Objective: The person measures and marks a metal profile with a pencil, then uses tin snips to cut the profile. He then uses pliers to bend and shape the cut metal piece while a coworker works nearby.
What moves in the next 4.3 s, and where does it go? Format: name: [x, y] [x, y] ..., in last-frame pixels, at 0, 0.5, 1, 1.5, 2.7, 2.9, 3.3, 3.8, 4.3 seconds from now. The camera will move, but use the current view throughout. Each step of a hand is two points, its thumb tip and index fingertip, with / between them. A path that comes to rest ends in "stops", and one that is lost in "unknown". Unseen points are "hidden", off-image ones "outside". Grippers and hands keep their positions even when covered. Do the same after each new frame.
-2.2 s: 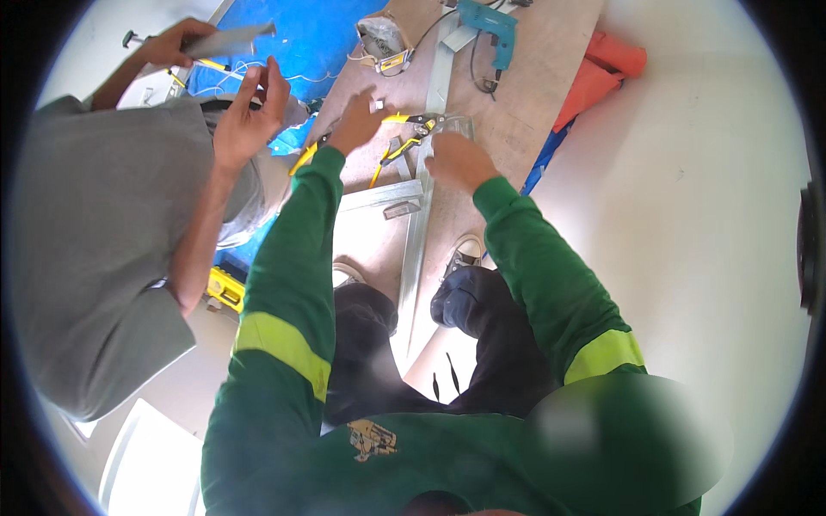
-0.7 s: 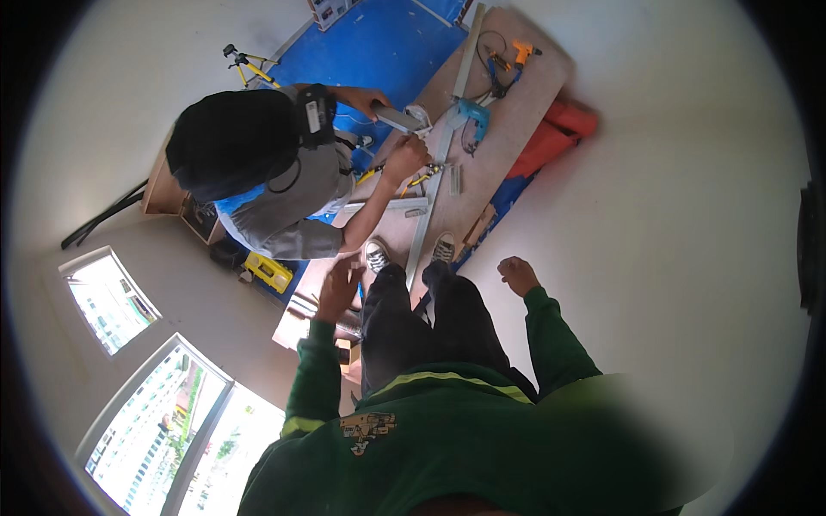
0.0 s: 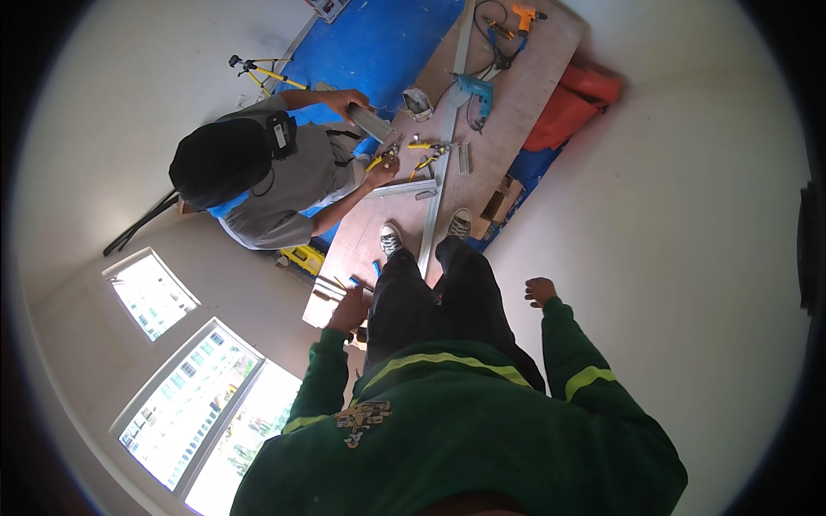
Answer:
left hand: [370, 303]/[366, 286] [365, 331]/[367, 333] [340, 322]/[341, 327] [342, 313]/[347, 302] [348, 296]/[345, 285] [340, 300]/[339, 289] [336, 312]/[335, 304] [344, 240]/[340, 229] [393, 195]/[397, 182]
right hand: [525, 281]/[523, 283] [477, 244]/[478, 247] [506, 293]/[509, 298] [499, 261]/[500, 258] [501, 272]/[500, 273] [443, 224]/[446, 221] [405, 259]/[412, 258] [426, 213]/[428, 221] [430, 150]/[444, 157]

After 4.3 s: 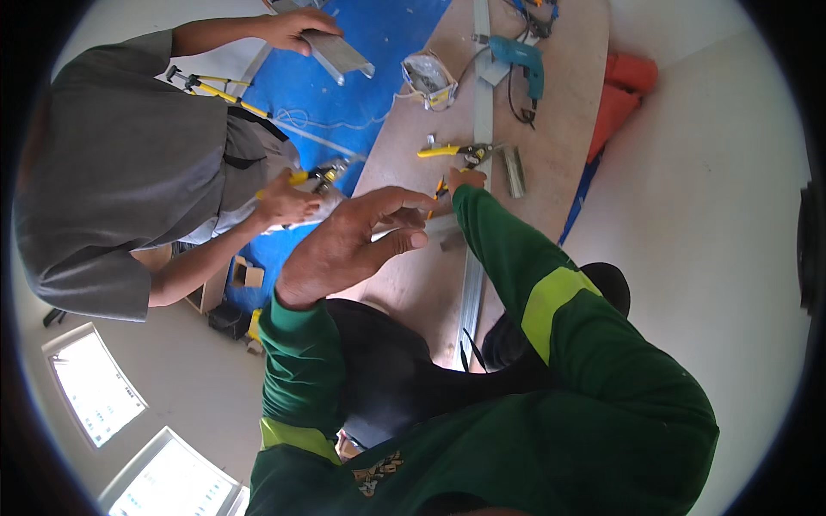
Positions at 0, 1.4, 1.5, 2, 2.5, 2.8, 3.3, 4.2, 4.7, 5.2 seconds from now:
yellow and black tin snips: [465, 157] [638, 190] [649, 137] [552, 97] [557, 57] [597, 53] [600, 62] [587, 226] [538, 200] [539, 192]
short silver metal profile: [323, 45] outside outside [477, 36] [495, 18] [508, 43] [557, 64] [517, 3] outside outside
left hand: [426, 234]/[432, 198] outside outside outside outside [509, 59]/[548, 43] [430, 208]/[436, 201] [434, 146]/[424, 144] [480, 157]/[511, 159] [550, 12]/outside
right hand: [450, 167]/[472, 178] [614, 212]/[614, 192] [619, 135]/[619, 130] [520, 92]/[532, 94] [538, 70]/[551, 59] [574, 67]/[595, 65] [598, 83]/[626, 64] [577, 265]/[567, 220] [531, 232]/[524, 213] [530, 223]/[521, 201]

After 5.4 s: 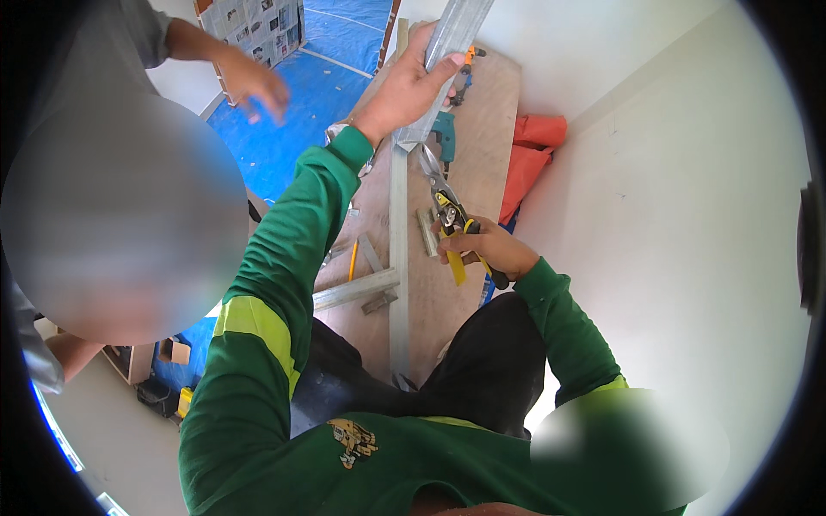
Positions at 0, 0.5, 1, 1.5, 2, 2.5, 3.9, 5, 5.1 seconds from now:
yellow and black tin snips: [452, 215] [449, 205] [438, 195] [434, 197] [434, 182] [438, 176] [441, 234] [444, 210] [443, 210]
short silver metal profile: [448, 54] [433, 47] [396, 21] [396, 14] [389, 21] [391, 17] [456, 110] [467, 83] [469, 87]
left hand: [464, 59]/[454, 31] [451, 31]/[443, 18] [408, 9]/[402, 7] outside outside/[395, 0] outside/[394, 1] [474, 119]/[468, 106] [476, 101]/[473, 72] [477, 104]/[474, 74]
right hand: [445, 243]/[436, 231] [436, 229]/[439, 222] [431, 222]/[433, 199] [419, 224]/[423, 206] [419, 206]/[427, 178] [420, 203]/[426, 181] [442, 264]/[442, 234] [442, 242]/[445, 234] [442, 239]/[446, 232]

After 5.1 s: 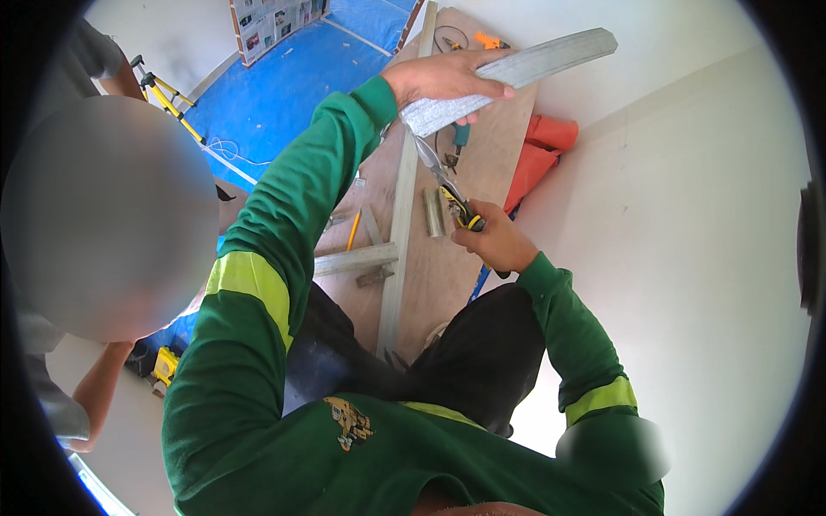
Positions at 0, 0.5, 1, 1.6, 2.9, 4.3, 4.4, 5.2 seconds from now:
yellow and black tin snips: [458, 204] [459, 208] [461, 202] [461, 204] [468, 205] [474, 211] stops
short silver metal profile: [507, 75] [513, 81] [527, 86] [535, 94] [539, 105] [520, 103] [518, 100] [511, 81]
left hand: [515, 96]/[514, 60] [524, 104]/[518, 64] [528, 110]/[535, 64] [535, 122]/[543, 85] [544, 133]/[552, 91] [536, 119]/[523, 96] [536, 117]/[522, 92] [523, 111]/[516, 67]
right hand: [453, 236]/[457, 227] [450, 237]/[453, 225] [453, 232]/[458, 224] [450, 236]/[454, 228] [460, 235]/[462, 226] [466, 237]/[473, 225] [467, 237]/[474, 226] [473, 235]/[479, 225]

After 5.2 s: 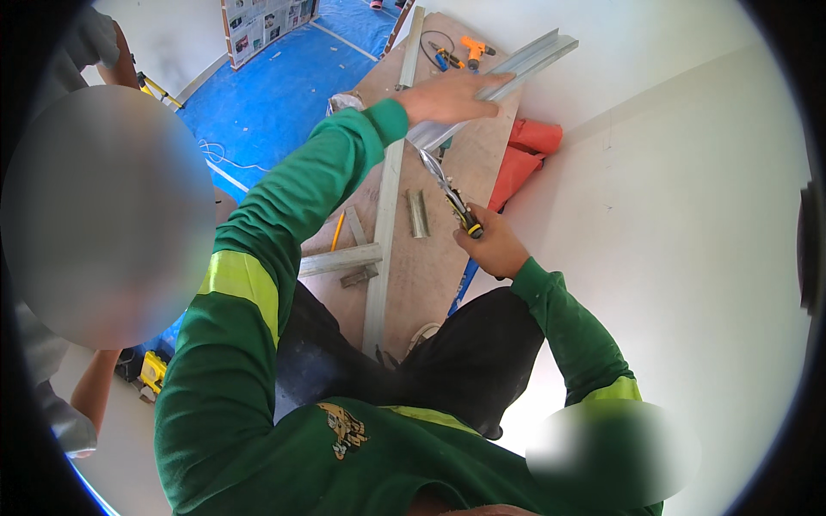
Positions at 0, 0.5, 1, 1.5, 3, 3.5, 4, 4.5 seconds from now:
yellow and black tin snips: [461, 209] [457, 214] [450, 225] [473, 222] [446, 255] [457, 208] stops
short silver metal profile: [493, 85] [495, 101] [498, 76] [344, 175] outside stops
left hand: [505, 113]/[499, 71] [510, 125]/[495, 99] [501, 105]/[491, 64] [333, 200]/[322, 172] [393, 347]/[411, 317] [400, 347]/[404, 324] [320, 452]/[304, 402] unknown
right hand: [456, 234]/[462, 224] [452, 241]/[457, 224] [458, 249]/[465, 242] [460, 247]/[466, 247] [436, 273]/[461, 270] [443, 232]/[457, 222] [510, 430]/[512, 423] [566, 432]/[553, 425]

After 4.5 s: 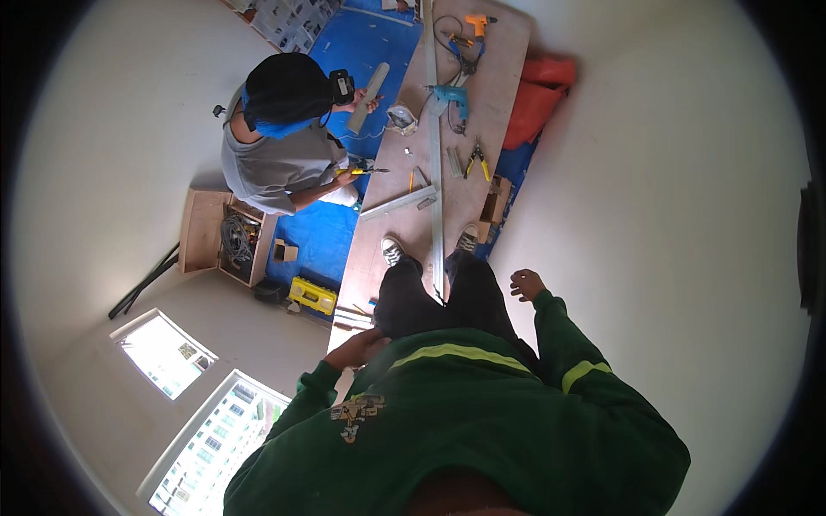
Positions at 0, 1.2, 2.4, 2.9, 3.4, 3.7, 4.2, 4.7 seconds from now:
left hand: [381, 345]/[384, 335] [397, 301]/[400, 295] [371, 310]/[372, 311] [371, 299]/[375, 301] [363, 289]/[365, 289] [372, 280]/[370, 278] [371, 315]/[375, 307] [378, 346]/[380, 336]
right hand: [510, 276]/[510, 275] [399, 259]/[405, 258] [373, 322]/[383, 306] [368, 306]/[378, 291] [364, 299]/[375, 288] [364, 293]/[376, 281] [374, 282]/[373, 274] [377, 308]/[372, 309]

